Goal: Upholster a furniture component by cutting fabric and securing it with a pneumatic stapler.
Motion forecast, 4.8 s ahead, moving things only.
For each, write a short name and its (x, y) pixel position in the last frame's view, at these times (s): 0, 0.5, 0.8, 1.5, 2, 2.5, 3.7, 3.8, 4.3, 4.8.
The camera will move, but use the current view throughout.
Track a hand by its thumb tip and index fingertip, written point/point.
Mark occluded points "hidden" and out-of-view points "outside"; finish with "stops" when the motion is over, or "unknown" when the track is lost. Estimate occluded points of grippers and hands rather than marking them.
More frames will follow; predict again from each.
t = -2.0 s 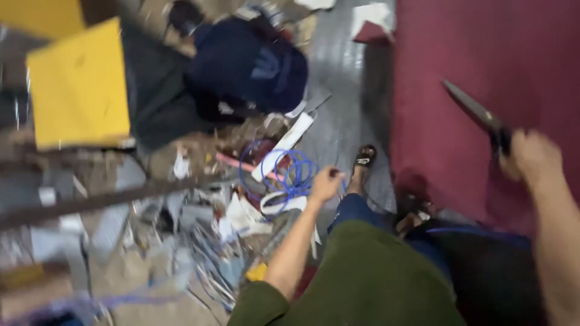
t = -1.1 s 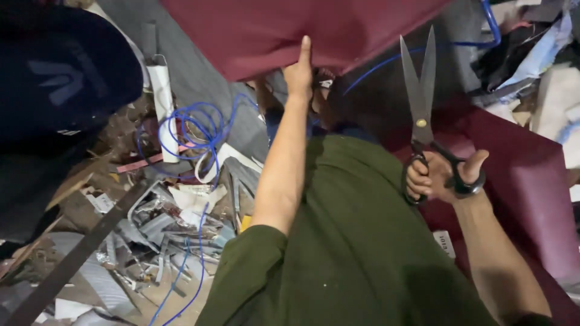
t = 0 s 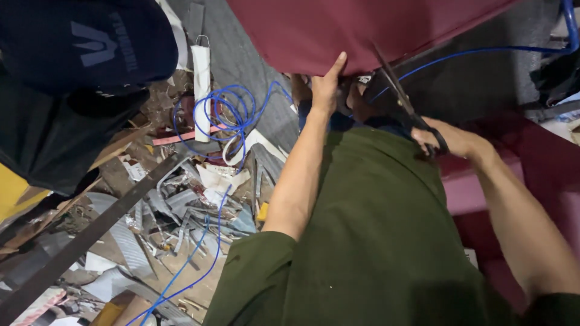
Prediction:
large black-handled scissors: (405, 100) (396, 102) (387, 87) (378, 90) (376, 96) (358, 88) (348, 87) (350, 87) (352, 88) (431, 124)
large maroon upholstery fabric: (353, 29) (348, 36) (343, 36) (339, 37) (336, 35) (325, 21) (297, 6) (300, 2) (303, 13) outside
left hand: (341, 55)/(327, 46) (343, 56)/(337, 52) (341, 57)/(341, 57) (337, 61)/(337, 52) (335, 55)/(330, 64) (335, 64)/(327, 75) (311, 95)/(334, 76) (321, 90)/(335, 64) (330, 74)/(332, 55) (353, 59)/(365, 58)
right hand: (413, 136)/(417, 141) (399, 135)/(412, 145) (386, 119)/(399, 128) (376, 123)/(385, 129) (372, 131)/(385, 142) (349, 123)/(355, 131) (332, 111)/(341, 121) (332, 112)/(341, 124) (335, 123)/(343, 135) (443, 172)/(442, 165)

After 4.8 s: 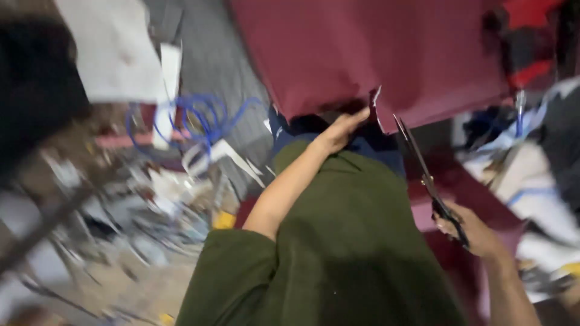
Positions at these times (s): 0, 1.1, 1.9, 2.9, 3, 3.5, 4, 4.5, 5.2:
large black-handled scissors: (428, 181) (471, 79) (485, 83) (389, 100) (372, 113) (297, 167) (448, 94) (455, 101) (471, 71)
large maroon upholstery fabric: (381, 50) outside outside outside outside (423, 2) (423, 2) (381, 35) (369, 22)
small white-backed maroon fabric offcut: hidden (315, 127) (325, 106) (321, 168) (315, 171) (291, 207) (266, 215) hidden hidden
left hand: (367, 113)/(371, 108) (347, 99)/(336, 106) (347, 87)/(336, 96) (349, 141)/(363, 154) (344, 146)/(357, 156) (311, 209)/(321, 207) (311, 139)/(288, 129) (346, 85)/(357, 66) (346, 96)/(355, 65)
right hand: (437, 225)/(434, 217) (519, 78)/(544, 71) (535, 91)/(547, 87) (429, 104)/(442, 87) (410, 117)/(420, 97) (303, 149)/(329, 146) (478, 118)/(492, 108) (438, 129)/(451, 120) (434, 98)/(446, 95)

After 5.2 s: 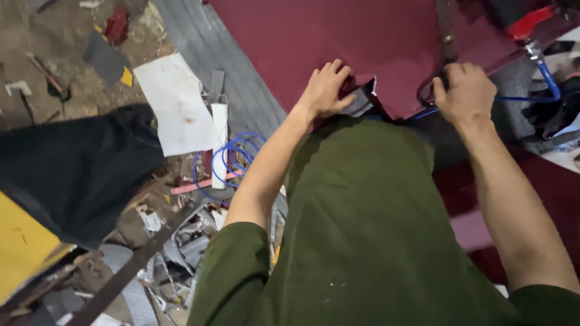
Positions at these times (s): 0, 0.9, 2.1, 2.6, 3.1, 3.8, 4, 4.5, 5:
large black-handled scissors: (447, 41) (438, 60) stops
red pneumatic stapler: (524, 14) (524, 14) (524, 14) (508, 16) (493, 18) (395, 90) (390, 88) (458, 75) (505, 23)
large maroon upholstery fabric: (362, 36) (354, 34) (353, 52) (356, 58) (352, 43) (345, 66) (347, 66) (352, 59) (375, 53)
left hand: (348, 99)/(348, 70) (347, 82)/(341, 69) (341, 97)/(343, 83) (345, 100)/(349, 76) (344, 102)/(351, 83) (347, 107)/(354, 88) (349, 106)/(354, 92) (326, 108)/(330, 85) (313, 114)/(310, 102)
right hand: (435, 80)/(448, 74) (367, 74)/(369, 70) (370, 89)/(363, 70) (478, 58)/(482, 40) (466, 48)/(501, 21) (387, 118)/(388, 113) (388, 116)/(391, 109) (440, 102)/(450, 84) (501, 39)/(526, 11)

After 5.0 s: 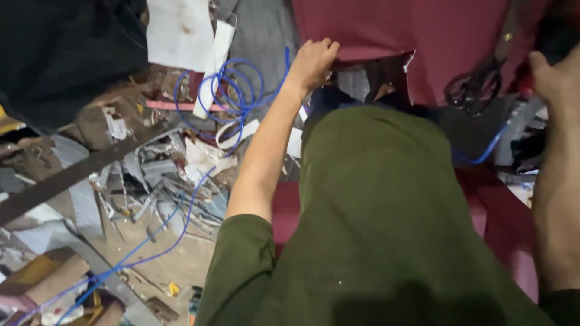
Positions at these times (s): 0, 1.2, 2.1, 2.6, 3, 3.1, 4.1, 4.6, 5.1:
red pneumatic stapler: (553, 45) (487, 77) hidden hidden hidden hidden hidden hidden hidden
large maroon upholstery fabric: (417, 27) (384, 20) (384, 36) (382, 37) (398, 62) (400, 65) (369, 48) (356, 58) (352, 62)
left hand: (331, 69)/(333, 55) (321, 71)/(318, 53) (317, 62)/(319, 57) (311, 69)/(312, 60) (306, 69)/(311, 62) (309, 77)/(315, 68) (329, 64)/(317, 43) (329, 69)/(317, 47) (327, 77)/(312, 52)
right hand: (540, 61)/(578, 40) (335, 62)/(334, 61) (326, 59)/(331, 59) (329, 67)/(328, 62) (327, 68)/(324, 59) (325, 75)/(323, 63) (377, 84)/(385, 57) unknown

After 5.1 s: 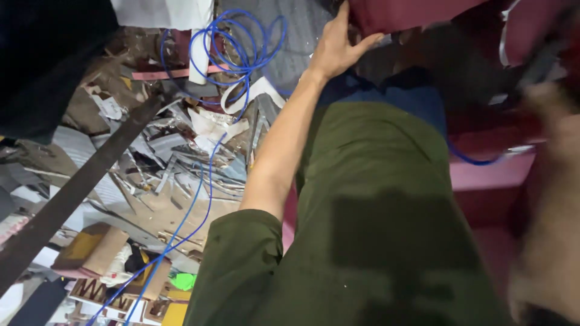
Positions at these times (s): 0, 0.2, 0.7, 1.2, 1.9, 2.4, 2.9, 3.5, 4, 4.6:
red pneumatic stapler: hidden (433, 68) (411, 58) (473, 68) (480, 105) (477, 98) (499, 89) (496, 92) (523, 46) (503, 31)
large maroon upholstery fabric: (417, 11) (419, 11) (408, 15) outside (518, 6) (511, 7) (513, 9) (513, 21) (446, 0) (436, 1)
left hand: (380, 38)/outside (377, 38)/outside (373, 41)/(343, 0) (378, 43)/outside (435, 18)/outside (430, 5)/outside (434, 12)/outside (433, 24)/(440, 13) (417, 46)/(441, 14) (412, 49)/(437, 12)
right hand: (492, 111)/(530, 80) (413, 103)/(431, 86) (393, 93)/(397, 90) (440, 106)/(453, 97) (453, 131)/(464, 124) (449, 125)/(461, 117) (468, 118)/(479, 105) (462, 123)/(475, 110) (483, 73)/(495, 72) (473, 71)/(477, 65)

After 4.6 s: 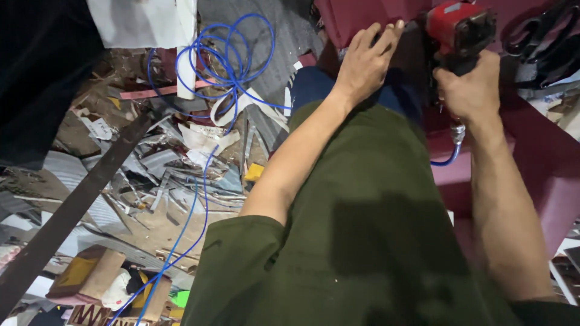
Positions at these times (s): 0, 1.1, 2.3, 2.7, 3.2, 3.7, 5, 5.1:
large black-handled scissors: (544, 32) (544, 32) (544, 32) (544, 32) outside outside stops
red pneumatic stapler: (460, 34) (424, 53) (557, 82) outside outside outside outside outside
large maroon upholstery fabric: (399, 11) (394, 20) outside outside outside outside outside outside
left hand: (382, 56)/(400, 22) (375, 46)/(378, 31) (354, 84)/(353, 76) (466, 63)/(451, 48) outside outside (474, 18)/(467, 13) (476, 17)/(468, 12)
right hand: (438, 72)/(440, 66) (404, 83)/(412, 86) (526, 110)/(532, 111) outside outside outside (553, 6)/(528, 8) (504, 17)/(480, 24)

